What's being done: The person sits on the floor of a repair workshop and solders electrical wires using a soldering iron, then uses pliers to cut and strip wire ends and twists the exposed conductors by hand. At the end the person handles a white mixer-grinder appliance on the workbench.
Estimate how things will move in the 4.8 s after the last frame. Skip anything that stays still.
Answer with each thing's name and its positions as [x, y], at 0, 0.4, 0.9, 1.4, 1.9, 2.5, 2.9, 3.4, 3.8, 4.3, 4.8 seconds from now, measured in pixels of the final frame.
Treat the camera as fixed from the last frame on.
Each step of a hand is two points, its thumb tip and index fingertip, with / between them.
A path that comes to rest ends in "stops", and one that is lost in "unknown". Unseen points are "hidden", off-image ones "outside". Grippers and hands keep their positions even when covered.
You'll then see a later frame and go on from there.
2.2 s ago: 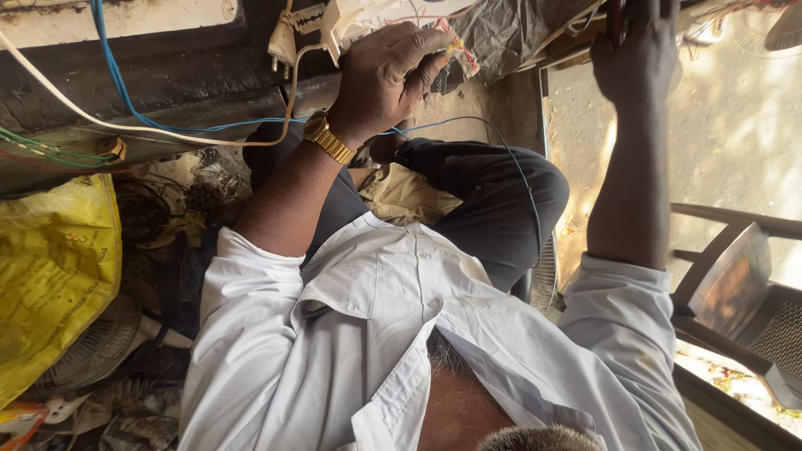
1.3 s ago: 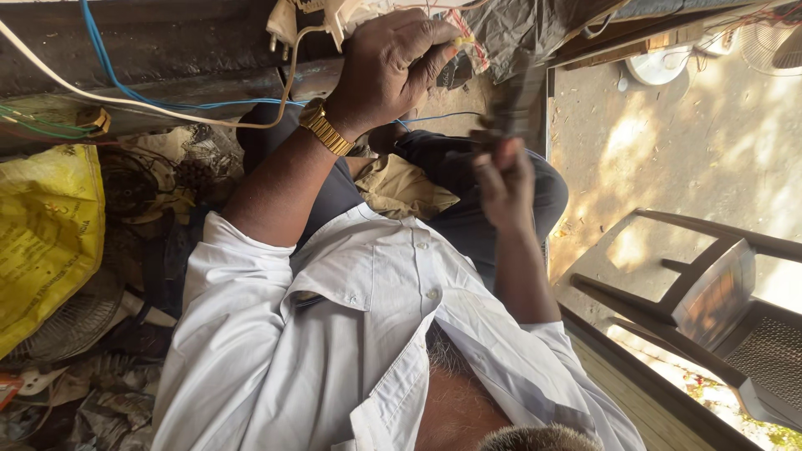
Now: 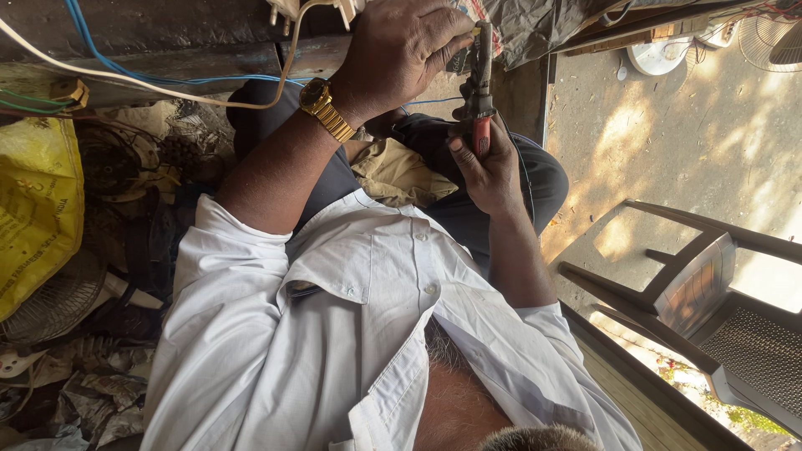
red-handled pliers: [480, 98] [480, 98] [477, 97] [439, 100] [450, 107] [447, 107] [452, 105] [453, 104] [459, 109] stops
thin appliance wire with yellow end: [475, 31] [476, 32] [474, 31] [431, 35] [448, 33] [453, 36] [453, 35] [456, 34] stops
left hand: [463, 46]/[467, 25] [465, 49]/[471, 25] [464, 47]/[460, 26] [428, 38]/[431, 28] [436, 44]/[439, 31] [437, 48]/[447, 34] [436, 42]/[447, 29] [446, 48]/[454, 27] [453, 49]/[455, 28] [445, 47]/[454, 29] [448, 44]/[455, 32]
right hand: [450, 141]/[453, 132] [451, 143]/[455, 120] [447, 142]/[453, 134] [419, 146]/[428, 121] [426, 146]/[432, 132] [419, 143]/[430, 133] [424, 145]/[429, 127] [423, 142]/[430, 132] [439, 153]/[433, 120] [436, 146]/[437, 122] [438, 145]/[441, 133]

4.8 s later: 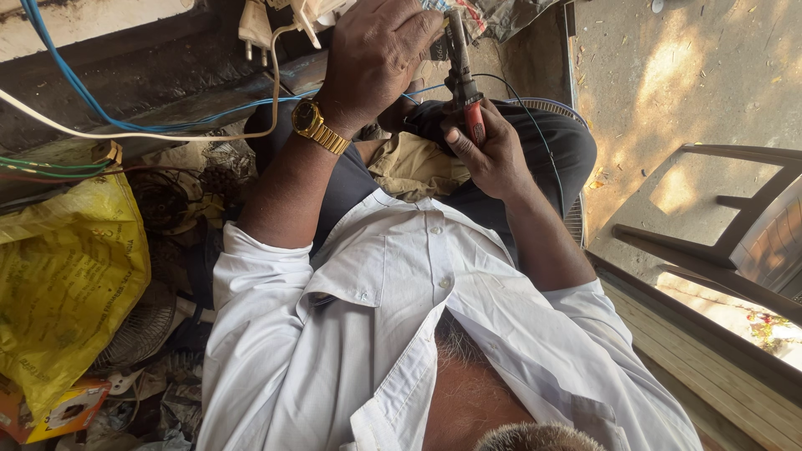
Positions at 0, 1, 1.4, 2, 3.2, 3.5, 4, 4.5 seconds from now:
red-handled pliers: [465, 88] [466, 88] [479, 86] [474, 69] stops
left hand: [434, 30]/[438, 17] [428, 33]/[444, 6] [433, 28]/outside [424, 17]/outside [428, 29]/[436, 15] [434, 35]/[443, 19] [433, 37]/[441, 23] [435, 39]/[444, 27]
right hand: [445, 133]/[447, 120] [443, 131]/[446, 121] [463, 131]/[454, 113] [462, 108]/[454, 91] [468, 105]/[461, 103] [464, 105]/[467, 110] [457, 105]/[465, 112] [452, 104]/[464, 113]

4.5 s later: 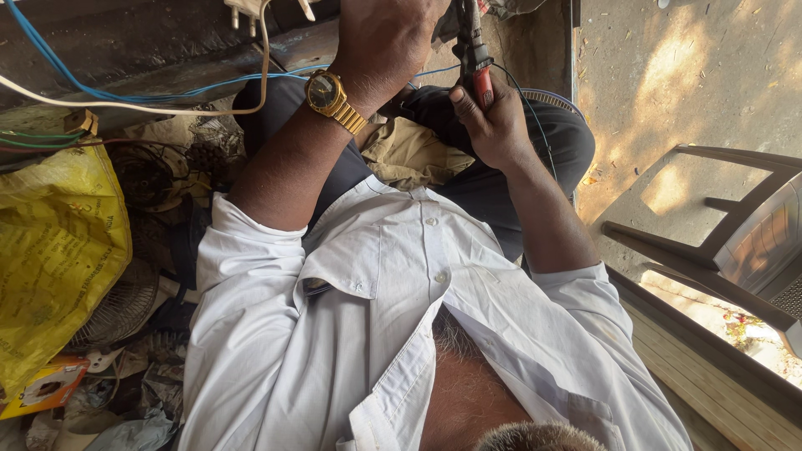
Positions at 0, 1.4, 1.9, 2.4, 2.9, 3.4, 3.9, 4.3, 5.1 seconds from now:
left hand: [437, 19]/[447, 7] [426, 15]/[437, 11] [434, 12]/[442, 3] [433, 20]/[439, 14] [433, 17]/[439, 12] [430, 23]/[438, 10] outside [443, 1]/outside [451, 21]/[457, 2]
right hand: [452, 90]/[464, 100] [466, 93]/[476, 88] [463, 89]/[478, 95] [464, 90]/[474, 92] [465, 92]/[489, 60] [460, 94]/[473, 90] [460, 96]/[468, 90] [466, 96]/[468, 93] [469, 94]/[469, 81]

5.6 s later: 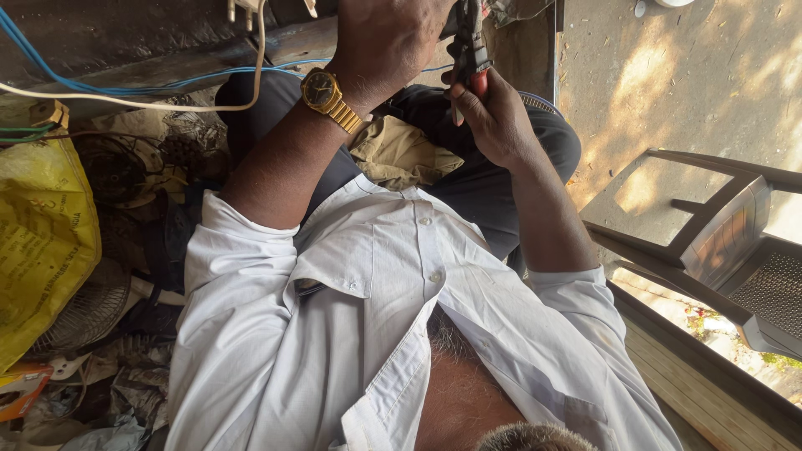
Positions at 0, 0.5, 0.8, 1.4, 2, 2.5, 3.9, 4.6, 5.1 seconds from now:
red-handled pliers: [471, 58] [473, 59] [475, 59] [478, 60] [481, 83] [515, 121] [450, 67] stops
left hand: [447, 38]/[452, 20] [438, 26]/[438, 9] [440, 27]/[438, 13] [443, 25]/[441, 18] [448, 17]/[447, 5] [410, 7]/outside outside/[430, 0] [424, 6]/[432, 3] [421, 8]/[428, 8]
right hand: [454, 87]/[452, 78] [458, 81]/[457, 85] [458, 82]/[460, 86] [456, 87]/[466, 86] [476, 112]/[462, 101] [488, 170]/[485, 145] [427, 105]/[467, 37] stops

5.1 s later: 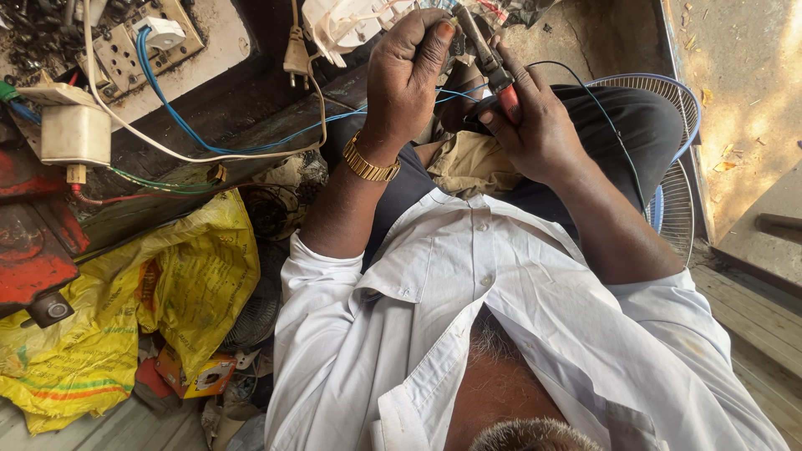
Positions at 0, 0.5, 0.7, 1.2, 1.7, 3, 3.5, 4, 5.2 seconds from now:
red-handled pliers: [496, 75] [495, 81] [495, 81] [497, 83] [493, 79] [502, 91] [498, 89] [498, 87] [493, 85]
right hand: [481, 118]/[502, 42] [477, 121]/[497, 53] [479, 121]/[496, 59] [479, 119]/[493, 67] [475, 120]/[492, 60] [488, 139]/[490, 106] [482, 132]/[497, 78] [479, 128]/[505, 61] [480, 114]/[502, 50]

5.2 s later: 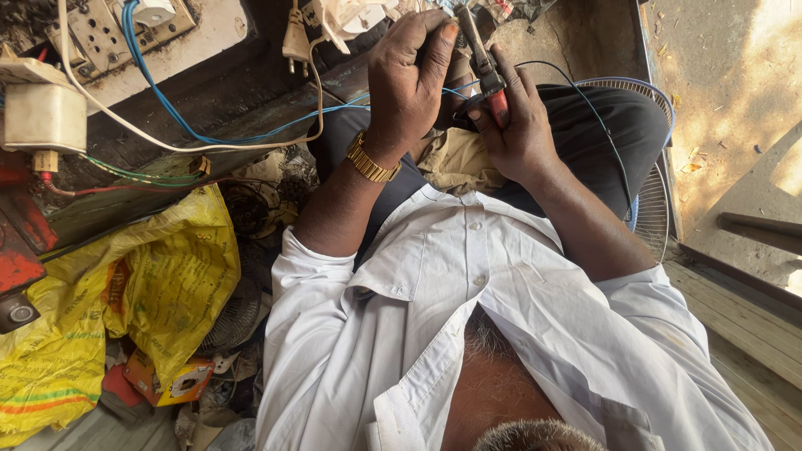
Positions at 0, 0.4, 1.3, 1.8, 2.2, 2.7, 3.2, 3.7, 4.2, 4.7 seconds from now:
left hand: [451, 29]/[452, 21] [460, 33]/[454, 24] [458, 35]/[451, 22] [456, 38]/[450, 23] [455, 43]/[450, 23] [453, 45]/[453, 25] [443, 46]/[450, 20] [448, 41]/[448, 24] stops
right hand: [474, 109]/[499, 46] [470, 125]/[498, 60] [474, 130]/[493, 70] [475, 132]/[486, 85] [473, 132]/[485, 91] [471, 134]/[483, 90] [481, 133]/[487, 94] [479, 132]/[487, 87] [477, 132]/[487, 96] [476, 131]/[486, 96]

